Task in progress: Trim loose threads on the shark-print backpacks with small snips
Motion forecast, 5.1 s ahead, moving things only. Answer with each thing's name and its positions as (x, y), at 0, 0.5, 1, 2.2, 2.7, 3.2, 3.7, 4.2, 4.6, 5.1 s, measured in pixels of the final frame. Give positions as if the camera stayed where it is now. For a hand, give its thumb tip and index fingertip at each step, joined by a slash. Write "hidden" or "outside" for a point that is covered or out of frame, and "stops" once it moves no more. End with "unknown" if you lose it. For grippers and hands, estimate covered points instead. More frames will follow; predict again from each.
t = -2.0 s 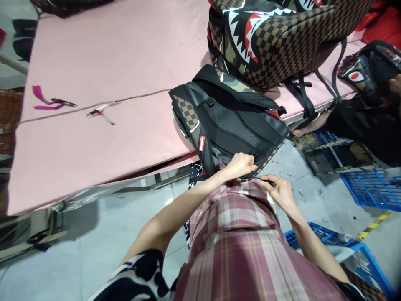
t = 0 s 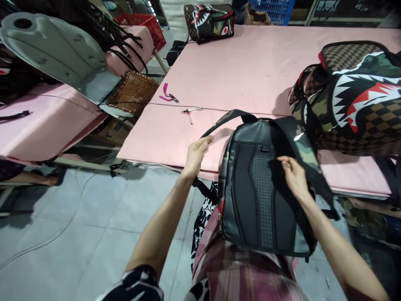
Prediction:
shark-print checkered camo backpack: (266, 186) (266, 185) (267, 187) (268, 185) (262, 187) (261, 178) (264, 181) (306, 175) (316, 183) (302, 144)
left hand: (212, 143)/(215, 139) (235, 142)/(239, 139) (246, 138)/(248, 139) (250, 195)/(246, 200) (246, 219)/(245, 212) (246, 195)/(242, 197) (237, 134)/(235, 133) unknown
right hand: (282, 162)/(276, 160) (302, 142)/(295, 143) (290, 145)/(286, 144) (282, 203)/(281, 187) unknown

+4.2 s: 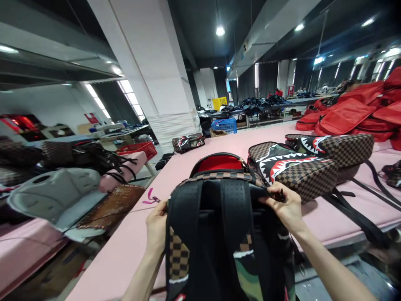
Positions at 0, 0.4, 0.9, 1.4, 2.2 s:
shark-print checkered camo backpack: (227, 242) (234, 245) (231, 220) (218, 222) (195, 232)
small black thread snips: (280, 196) (292, 206) (277, 177) (267, 174) (250, 187)
right hand: (260, 199)/(266, 198) (271, 206)/(278, 205) (265, 180)/(270, 181) (256, 179)/(260, 177) (241, 191)/(240, 184)

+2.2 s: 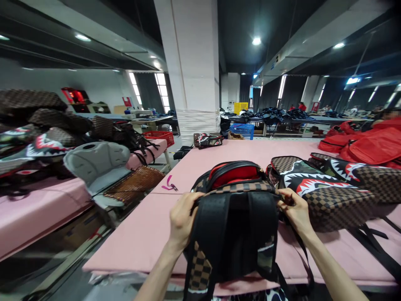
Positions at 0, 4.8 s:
shark-print checkered camo backpack: (233, 230) (254, 273)
small black thread snips: (286, 199) (295, 255)
right hand: (276, 200)/(275, 193) (287, 254)/(291, 267)

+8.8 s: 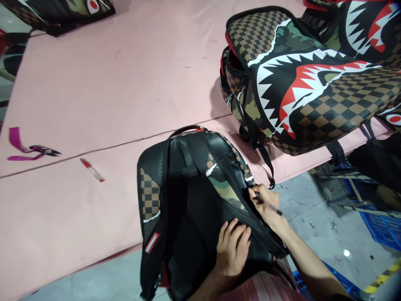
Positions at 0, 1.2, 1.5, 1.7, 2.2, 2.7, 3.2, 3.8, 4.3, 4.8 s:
shark-print checkered camo backpack: (199, 213) (200, 214) (200, 214) (201, 214) (201, 216) (209, 228) (213, 236) (198, 236) (188, 242) (162, 283)
small black thread snips: (259, 199) (248, 206) (247, 205) (249, 209) (249, 206) (314, 208) (329, 239) (228, 279) (198, 280) hidden
black pen with clear barrel: (266, 202) (257, 213) (257, 210) (259, 216) (258, 211) (313, 207) (318, 222) (226, 253) (207, 257) (141, 250)
left hand: (245, 239)/(249, 231) (244, 239)/(249, 231) (244, 239)/(249, 231) (245, 239)/(249, 231) (245, 239)/(249, 231) (231, 256)/(242, 251) (194, 261)/(175, 242) (196, 281)/(180, 263) (163, 283)/(159, 261) outside/(140, 291)
right hand: (250, 192)/(251, 196) (250, 196)/(249, 203) (250, 196)/(250, 202) (250, 197)/(250, 203) (250, 196)/(249, 202) (296, 197)/(296, 197) (304, 223)/(307, 210) (201, 284)/(205, 273) (178, 284)/(185, 270) (116, 291)/(141, 288)

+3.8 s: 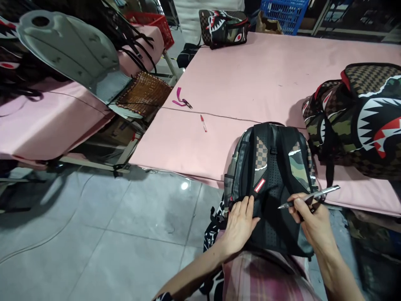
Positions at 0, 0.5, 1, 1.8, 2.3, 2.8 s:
shark-print checkered camo backpack: (271, 188) (269, 185) (268, 187) (267, 194) (267, 198) outside
small black thread snips: (316, 203) (292, 196) hidden hidden hidden (316, 201)
black pen with clear barrel: (309, 196) (293, 193) (245, 172) (202, 123) (202, 123) hidden
left hand: (257, 216)/(253, 197) (241, 201)/(242, 188) (244, 192)/(245, 189) (211, 146)/(212, 150) (226, 184)/(228, 184) (65, 230)/(42, 207)
right hand: (294, 199)/(289, 200) (277, 193)/(274, 193) (238, 180)/(242, 190) unknown

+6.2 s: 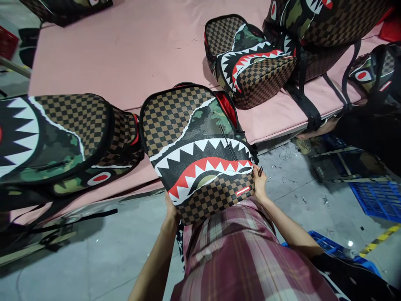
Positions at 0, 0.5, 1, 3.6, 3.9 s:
shark-print checkered camo backpack: (197, 155) (208, 152) (232, 119) (118, 55) (66, 24)
right hand: (255, 168)/(251, 165) (271, 147)/(267, 151) (273, 143)/(272, 144) (253, 8)/outside (245, 15)/outside

